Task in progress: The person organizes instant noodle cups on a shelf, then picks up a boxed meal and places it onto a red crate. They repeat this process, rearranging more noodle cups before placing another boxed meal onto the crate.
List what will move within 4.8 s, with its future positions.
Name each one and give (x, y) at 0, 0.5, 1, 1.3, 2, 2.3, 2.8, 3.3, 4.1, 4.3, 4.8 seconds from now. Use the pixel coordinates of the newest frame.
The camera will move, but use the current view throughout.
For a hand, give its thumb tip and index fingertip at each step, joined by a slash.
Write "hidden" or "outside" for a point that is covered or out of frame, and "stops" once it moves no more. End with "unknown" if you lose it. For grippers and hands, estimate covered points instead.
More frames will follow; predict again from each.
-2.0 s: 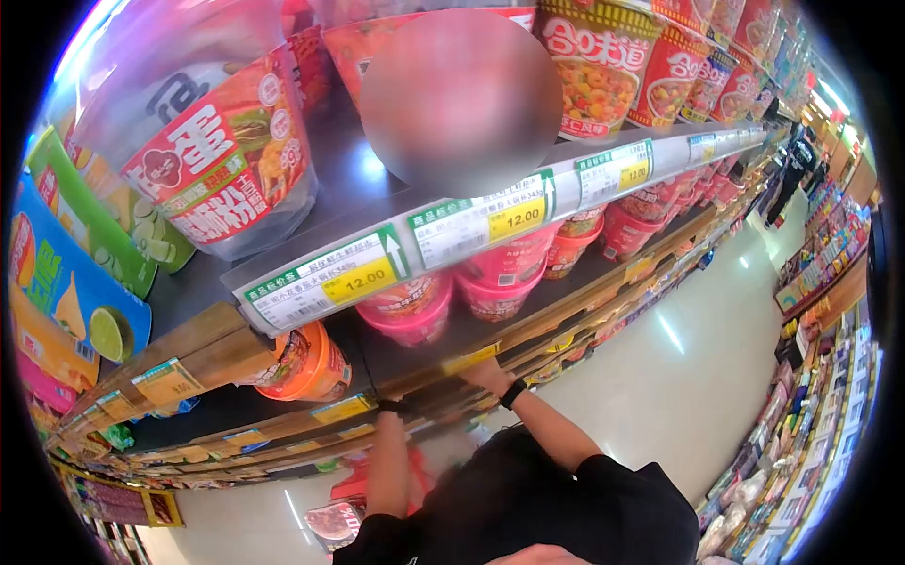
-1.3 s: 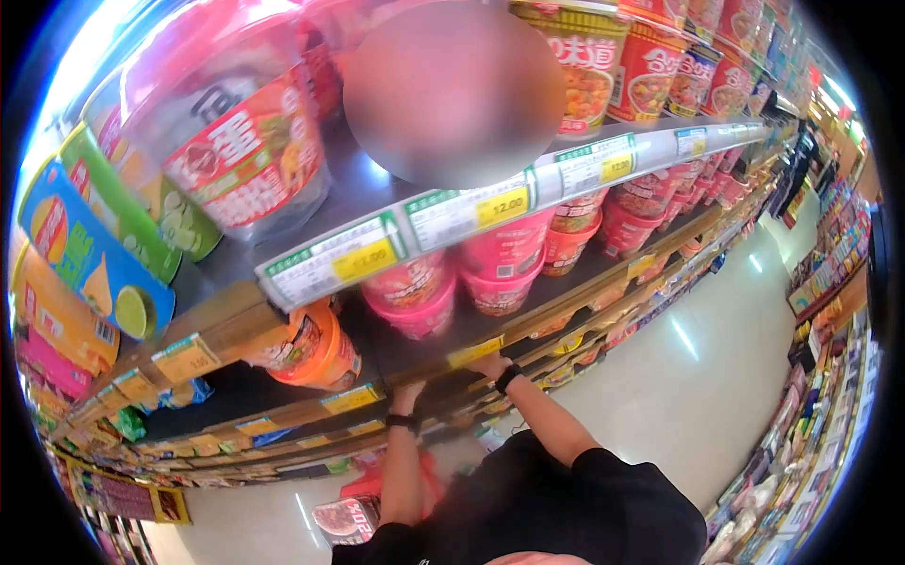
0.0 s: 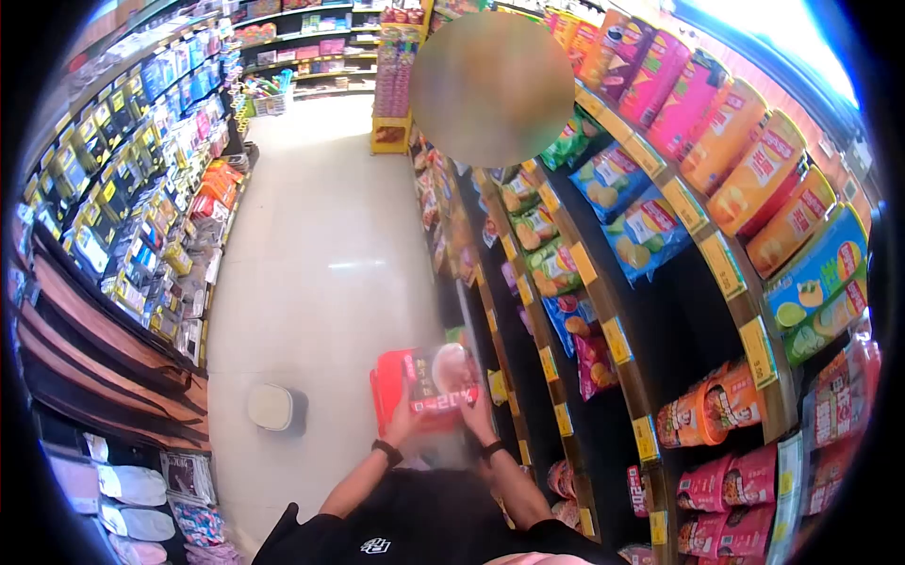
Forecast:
boxed spicy chicken rice meal: (443, 379) (443, 375) (452, 372) (484, 383) (592, 457) (613, 491) (608, 498) (607, 486) (611, 493) stops
left hand: (431, 407)/(406, 375) (431, 400)/(426, 385) (436, 403)/(433, 385) (457, 409)/(459, 400) (561, 466)/(576, 445) (591, 488)/(612, 471) (604, 493)/(612, 472) (609, 494)/(602, 470) (606, 499)/(606, 474) (609, 501)/(602, 475) (594, 492)/(613, 470)
right hand: (456, 397)/(476, 379) (455, 396)/(463, 387) (461, 400)/(469, 387) (481, 419)/(507, 406) (574, 485)/(598, 488) (606, 509)/(628, 517) (614, 511)/(630, 518) (617, 510)/(624, 518) (628, 519)/(641, 534) stops

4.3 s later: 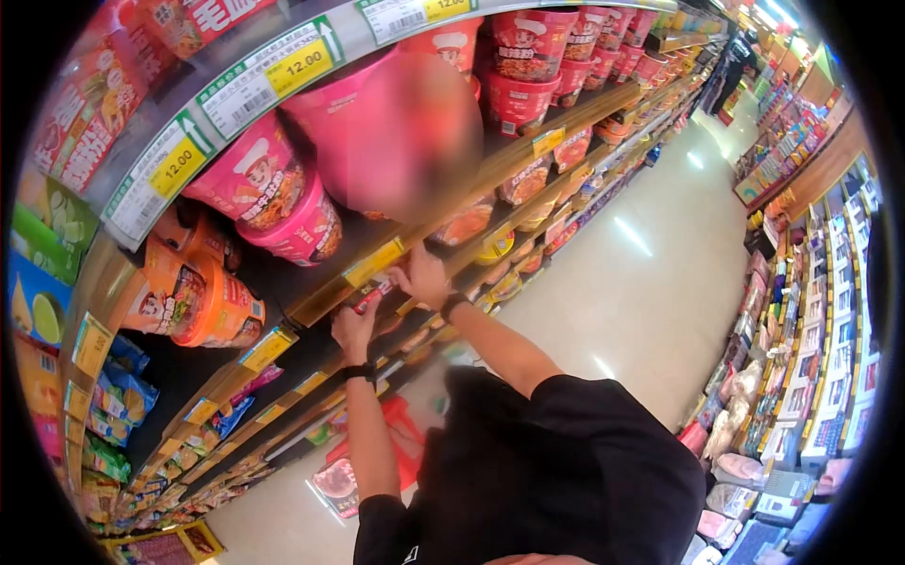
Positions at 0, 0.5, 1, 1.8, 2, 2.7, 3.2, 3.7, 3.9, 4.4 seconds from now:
boxed braised beef rice meal: (337, 486) (337, 486) (349, 486) (352, 478) (353, 475) (359, 473) (354, 475) (356, 474) (356, 475) hidden
left hand: (377, 296)/(353, 311) (365, 338)/(333, 325) (361, 463)/(343, 468) (355, 484)/(345, 505) (356, 483)/(347, 501) (376, 466)/(351, 495) stops
right hand: (390, 269)/(410, 234) (388, 268)/(410, 234) (392, 267)/(413, 234) (384, 274)/(404, 237) (382, 282)/(401, 243) outside/(416, 561) outside outside outside outside

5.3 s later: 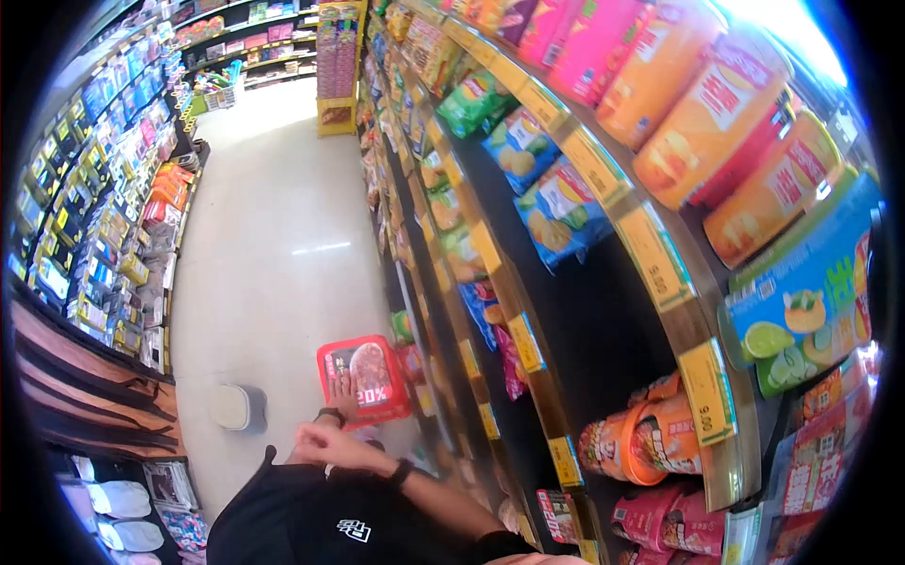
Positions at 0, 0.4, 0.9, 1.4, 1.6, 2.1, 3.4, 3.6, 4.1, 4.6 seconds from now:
boxed braised beef rice meal: hidden (356, 373) (357, 375) (366, 365) (381, 364) (482, 417) hidden hidden hidden hidden
right hand: (298, 452)/(301, 448) (379, 394)/(395, 384) (374, 387)/(384, 378) (375, 387)/(393, 380) (388, 388)/(417, 382) (471, 449)/(499, 457) (524, 452)/(545, 462) (523, 441)/(542, 450) (527, 444)/(544, 452) (497, 424)/(524, 421)

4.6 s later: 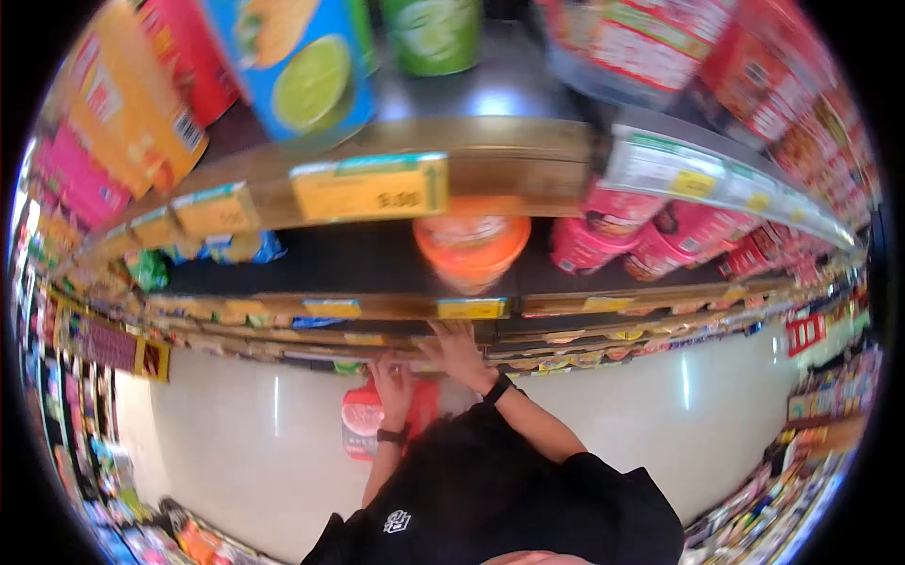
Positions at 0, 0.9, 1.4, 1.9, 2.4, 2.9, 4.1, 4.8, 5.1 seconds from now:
boxed shredded pork rice meal: (362, 422) (362, 437) (364, 432) (362, 433) (362, 435) (374, 392) (496, 312) stops
left hand: (406, 365)/(389, 352) (387, 461)/(380, 459) (383, 448)/(375, 447) (363, 452)/(359, 449) (366, 446)/(356, 449) (373, 416)/(349, 399) (464, 313)/(450, 305) (463, 310)/(442, 303) (462, 313)/(441, 306)
right hand: (424, 345)/(432, 316) (392, 433)/(383, 417) (387, 417)/(376, 406) (386, 419)/(373, 407) (392, 425)/(382, 412) (419, 402)/(418, 375) (509, 309)/(545, 299) (523, 308)/(538, 298) (523, 312)/(535, 298)

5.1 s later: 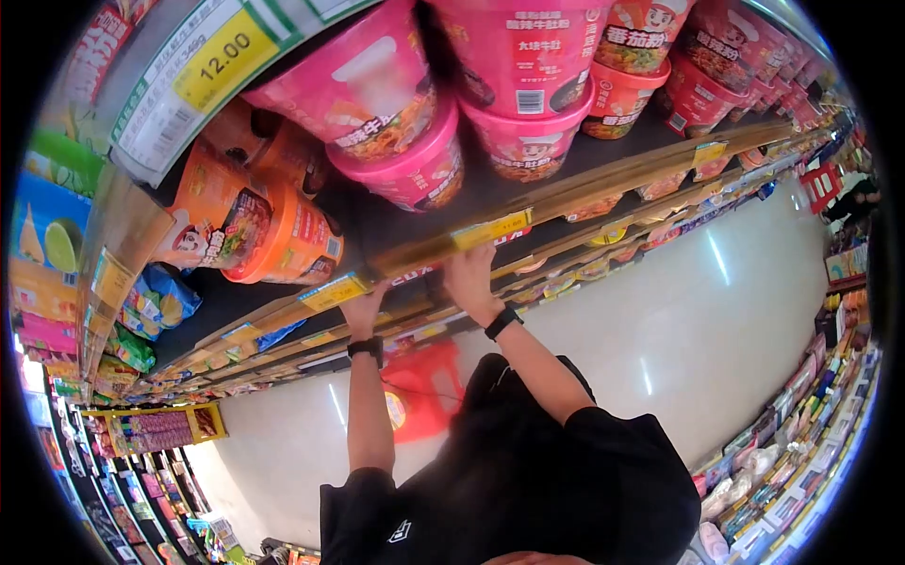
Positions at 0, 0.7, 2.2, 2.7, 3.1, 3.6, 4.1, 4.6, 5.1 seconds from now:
boxed spicy chicken rice meal: (506, 234) (506, 234) (489, 244) (491, 245) (485, 247) (506, 249) (504, 270) (461, 309) (396, 369)
left hand: (389, 283)/(369, 283) (393, 280)/(364, 277) (354, 295)/(330, 298) (478, 269)/(446, 250) (480, 271)/(436, 251) (481, 270)/(440, 249) (493, 306)/(465, 272) (449, 350)/(432, 327) (387, 390)/(390, 380)
right hand: (446, 260)/(451, 240) (444, 256)/(461, 239) (496, 234)/(526, 205) (503, 233)/(522, 206) (519, 225)/(524, 220) (555, 230)/(550, 233) (538, 257)/(538, 233) (506, 323)/(491, 265) (418, 378)/(395, 330)

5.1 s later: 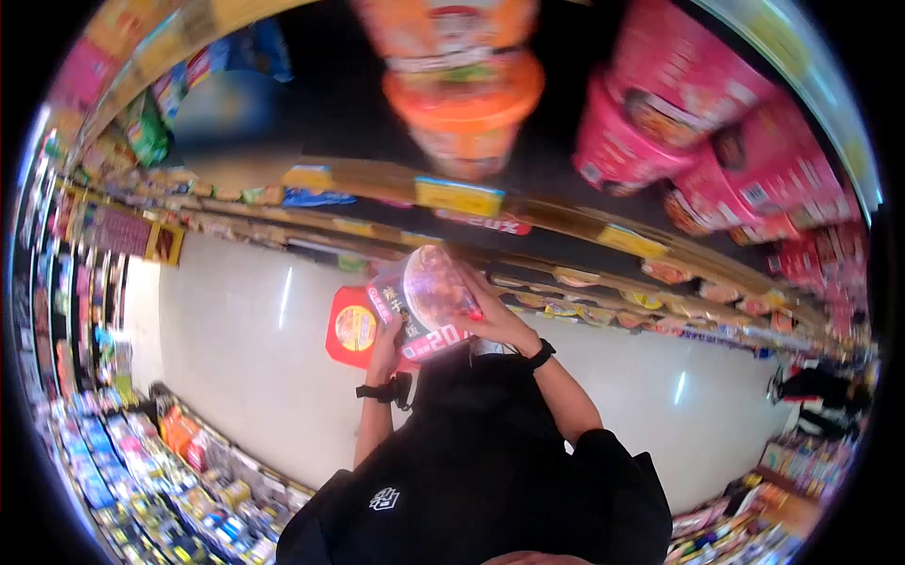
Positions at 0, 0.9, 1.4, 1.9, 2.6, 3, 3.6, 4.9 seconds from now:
boxed spicy chicken rice meal: (426, 302) (346, 338) (339, 335) stops
left hand: (398, 316)/(404, 307) (347, 356)/(344, 348) (348, 359)/(339, 352) (348, 355)/(332, 360) (402, 257)/(383, 239) (456, 210)/(449, 192) (462, 212)/(454, 196) (466, 215)/(456, 198)
right hand: (451, 324)/(456, 265) (355, 337)/(357, 323) (354, 322)/(357, 311) (369, 316)/(369, 302) (420, 256)/(417, 248) (526, 213)/(538, 205) (521, 211)/(527, 220) (522, 213)/(528, 221)

